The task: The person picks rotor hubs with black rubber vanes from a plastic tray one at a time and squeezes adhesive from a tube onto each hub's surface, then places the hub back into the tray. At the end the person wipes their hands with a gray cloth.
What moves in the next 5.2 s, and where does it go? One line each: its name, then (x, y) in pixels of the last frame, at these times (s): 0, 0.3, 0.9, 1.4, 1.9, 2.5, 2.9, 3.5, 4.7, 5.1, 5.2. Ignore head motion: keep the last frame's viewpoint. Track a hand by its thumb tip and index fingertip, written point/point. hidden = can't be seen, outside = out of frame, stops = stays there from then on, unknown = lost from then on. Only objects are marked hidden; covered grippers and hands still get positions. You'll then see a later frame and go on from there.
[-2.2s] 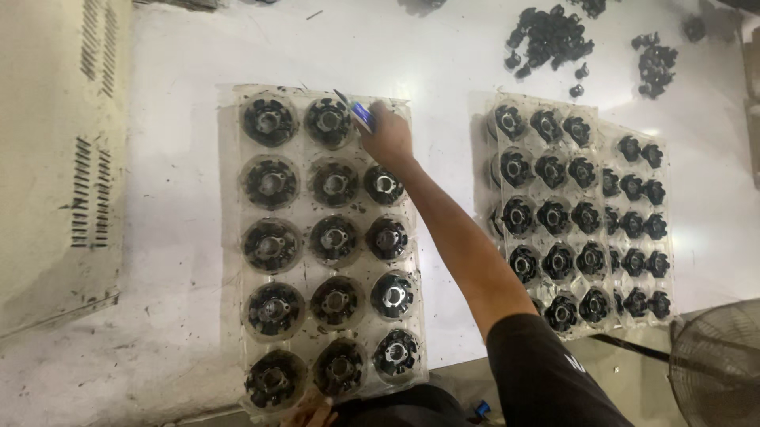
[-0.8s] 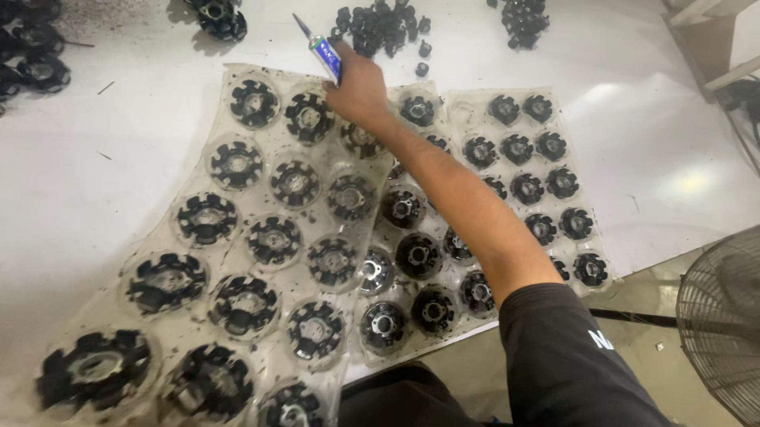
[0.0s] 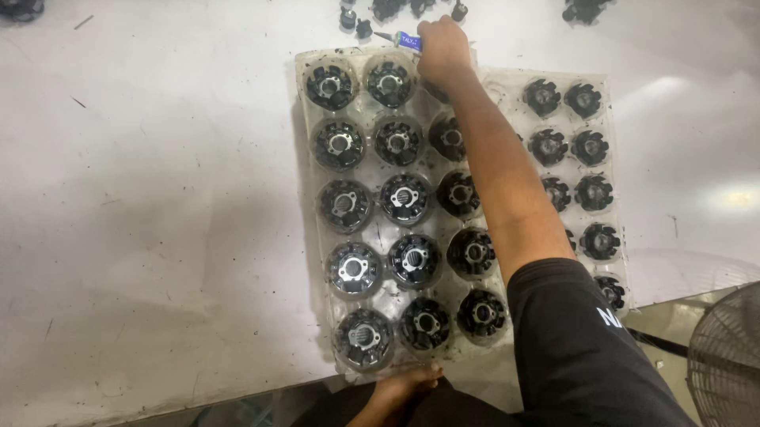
clear plastic hub tray with one empty pocket: (555, 193) (555, 193) (555, 193) (545, 197) (541, 204) (565, 208) (460, 191) (426, 195) (423, 174) (421, 168) (424, 168)
blue and white adhesive tube: (408, 42) (446, 103) (606, 337) (556, 340) (608, 351) outside (604, 370) (506, 354) (512, 325) (504, 317) (509, 315)
left hand: (433, 369)/(429, 361) (383, 398)/(379, 392) (342, 268)/(336, 257) (489, 111)/(496, 88) (453, 90)/(461, 75) (469, 56)/(494, 29) (370, 32)/(393, 3) (319, 115)/(293, 66) (371, 341)/(371, 347) (362, 335)/(366, 346) (372, 337)/(369, 349)
right hand: (422, 51)/(420, 37) (443, 112)/(452, 101) (578, 322)/(579, 334) (546, 329)/(538, 334) (597, 336)/(584, 341) (725, 355)/(715, 368) (576, 348)/(574, 359) (492, 345)/(487, 358) (477, 321)/(491, 313) (471, 317)/(488, 310) (479, 324)/(492, 317)

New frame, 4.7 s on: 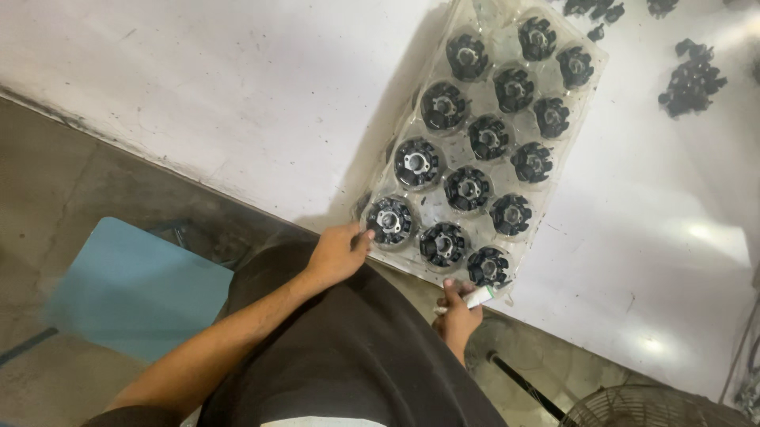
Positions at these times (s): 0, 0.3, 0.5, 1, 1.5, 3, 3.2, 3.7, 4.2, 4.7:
clear plastic hub tray with one empty pocket: (488, 138) (489, 133) (491, 134) (500, 149) stops
blue and white adhesive tube: (473, 299) (471, 289) (478, 288) (426, 219) (256, 152) (86, 163) (80, 182) (60, 179) (54, 186) (67, 177)
gray knitted cloth: hidden hidden hidden hidden outside (49, 122) (52, 141) outside outside outside
left hand: (372, 232)/(365, 240) (368, 224)/(361, 237) (374, 231)/(361, 242) (220, 147)/(212, 139) outside (48, 147)/(49, 123) (42, 157)/(63, 139) outside outside outside
right hand: (448, 281)/(460, 283) (446, 274)/(461, 278) (450, 282)/(462, 284) (406, 224)/(414, 207) (234, 162)/(251, 150) (73, 168)/(89, 151) (62, 183)/(81, 170) (112, 212)/(121, 193) (128, 194)/(127, 184) (123, 198)/(126, 189)

